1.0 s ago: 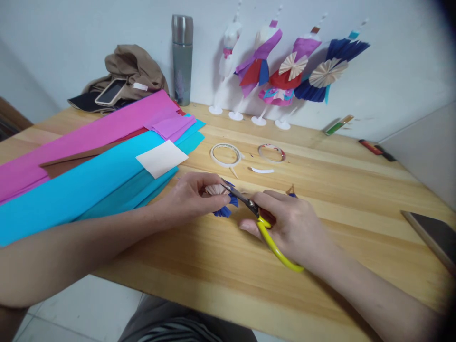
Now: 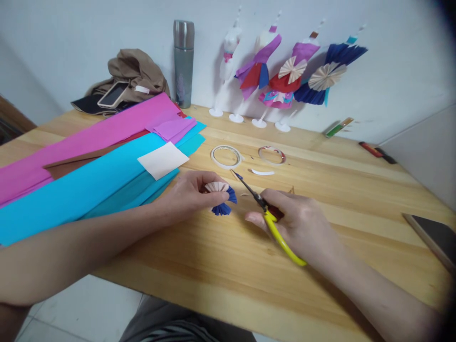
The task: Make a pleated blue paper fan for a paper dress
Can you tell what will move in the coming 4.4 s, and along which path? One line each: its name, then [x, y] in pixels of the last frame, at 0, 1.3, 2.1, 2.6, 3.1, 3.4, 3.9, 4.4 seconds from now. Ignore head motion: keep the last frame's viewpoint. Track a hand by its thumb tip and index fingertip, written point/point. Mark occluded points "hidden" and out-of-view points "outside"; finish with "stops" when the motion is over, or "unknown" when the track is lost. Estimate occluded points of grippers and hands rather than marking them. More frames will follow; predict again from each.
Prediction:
blue and cream pleated paper fan: [221, 198] [208, 180] [208, 181] [208, 180] [208, 180] [208, 179] [207, 179] [205, 177]
scissors with red and yellow handles: [264, 208] [237, 243] stops
left hand: [235, 196]/[232, 197] [221, 166]/[217, 177] [220, 167]/[217, 177] [218, 166]/[215, 176] [219, 167]/[216, 176] [220, 167]/[216, 176] [216, 165]/[212, 174] [215, 164]/[213, 174]
right hand: [244, 209]/[261, 216] [251, 229]/[249, 236] [209, 219]/[211, 231] [224, 185]/[224, 190] [244, 184]/[245, 192] [244, 191]/[244, 197] [222, 185]/[220, 190] [232, 211]/[238, 220]

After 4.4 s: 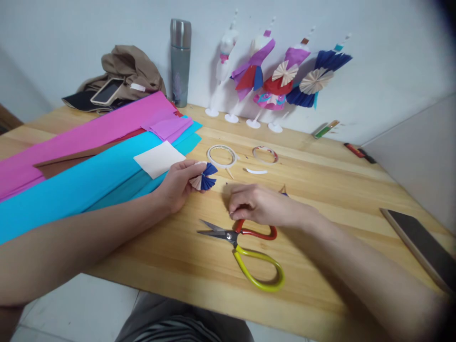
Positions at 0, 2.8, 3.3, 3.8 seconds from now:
right hand: [228, 209]/[233, 217] [279, 163]/[264, 168] [250, 171]/[239, 176] [236, 186]/[221, 186]

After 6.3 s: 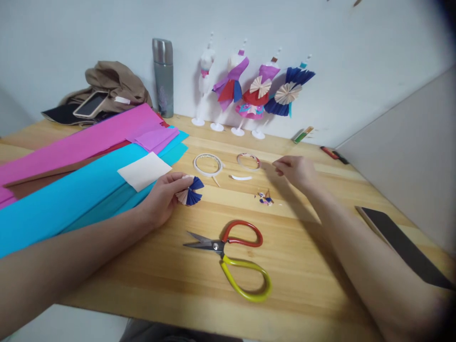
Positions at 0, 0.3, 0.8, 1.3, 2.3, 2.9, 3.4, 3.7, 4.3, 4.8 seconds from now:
blue and cream pleated paper fan: [190, 190] [189, 190] [190, 190] [195, 200] [205, 195] [205, 193] [206, 198] [212, 194] [214, 192] [208, 192]
left hand: [200, 176]/[198, 186] [200, 177]/[197, 186] [201, 178]/[200, 186] [201, 182]/[197, 201] [208, 199]/[207, 198] [209, 194]/[203, 192] [211, 194]/[205, 195] [196, 177]/[199, 189] [191, 179]/[198, 188] [201, 190]/[194, 213]
right hand: [275, 164]/[273, 170] [265, 172]/[264, 173] [267, 190]/[270, 195] [203, 199]/[208, 203] [195, 200]/[208, 196] [202, 192]/[206, 199] [198, 201]/[205, 203] [205, 196]/[212, 199] [215, 190]/[213, 187] [211, 196]/[222, 211]

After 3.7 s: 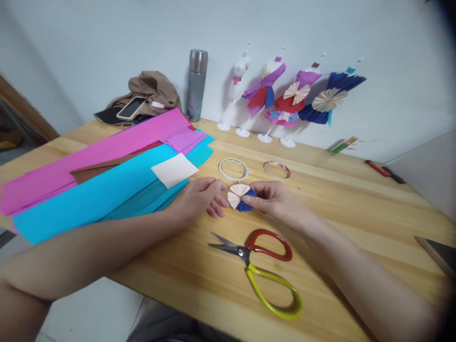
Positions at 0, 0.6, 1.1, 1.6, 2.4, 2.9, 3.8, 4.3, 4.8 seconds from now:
purple crepe paper piece: [184, 140] [184, 140] [184, 140] [189, 136] [267, 128] [262, 145] [262, 138] [302, 154] [342, 151]
left hand: [226, 180]/[227, 192] [219, 181]/[226, 191] [231, 193]/[222, 215] [191, 144]/[188, 142] [256, 119]/[258, 119] [265, 154]/[267, 139] [239, 134]/[240, 125] [234, 135]/[231, 130] unknown
right hand: [236, 199]/[240, 203] [242, 195]/[239, 191] [239, 200]/[250, 217] [234, 243]/[240, 249] [288, 126]/[287, 118] [291, 127]/[275, 135] [306, 135]/[304, 120] [326, 134]/[336, 120] [417, 120]/[451, 87]

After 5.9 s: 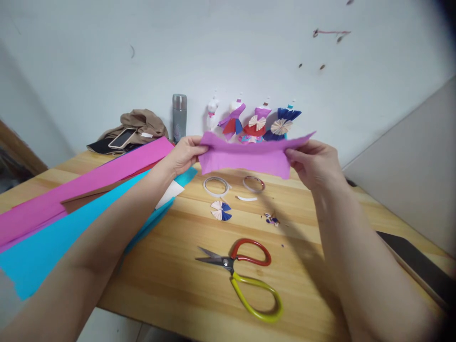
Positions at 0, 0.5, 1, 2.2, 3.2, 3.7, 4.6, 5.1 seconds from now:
scissors with red and yellow handles: [229, 263] [229, 263] [229, 263] [229, 263] [229, 263] [229, 263] [227, 267] [240, 230]
purple crepe paper piece: [247, 157] [252, 162] [255, 166] [246, 202] [242, 172] [235, 188] [220, 144] [222, 151]
left hand: [211, 151]/[213, 142] [217, 152]/[215, 152] [214, 164]/[221, 158] [233, 186]/[224, 190] [212, 174]/[208, 173] [226, 178]/[215, 180] [208, 149]/[197, 154] [203, 150]/[196, 154]
right hand: [283, 153]/[289, 142] [286, 155]/[293, 152] [288, 155]/[293, 152] [245, 190]/[241, 190] [268, 152]/[275, 157] [249, 159]/[254, 167] [260, 298]/[232, 272] unknown

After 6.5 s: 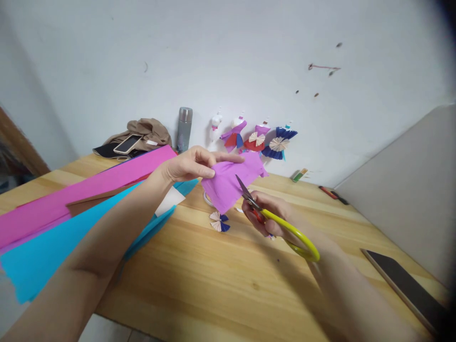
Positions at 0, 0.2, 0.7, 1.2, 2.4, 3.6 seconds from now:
purple crepe paper piece: [233, 181] [232, 181] [231, 181] [231, 183] [222, 177] [225, 184]
left hand: [217, 177]/[210, 179] [217, 177]/[210, 178] [216, 177]/[211, 178] [221, 174]/[216, 176] [228, 158]/[217, 163] [231, 168]/[223, 170]
right hand: [254, 222]/[247, 213] [258, 224]/[250, 215] [253, 222]/[252, 216] [255, 213]/[253, 216] [255, 206]/[249, 210] [256, 210]/[244, 214]

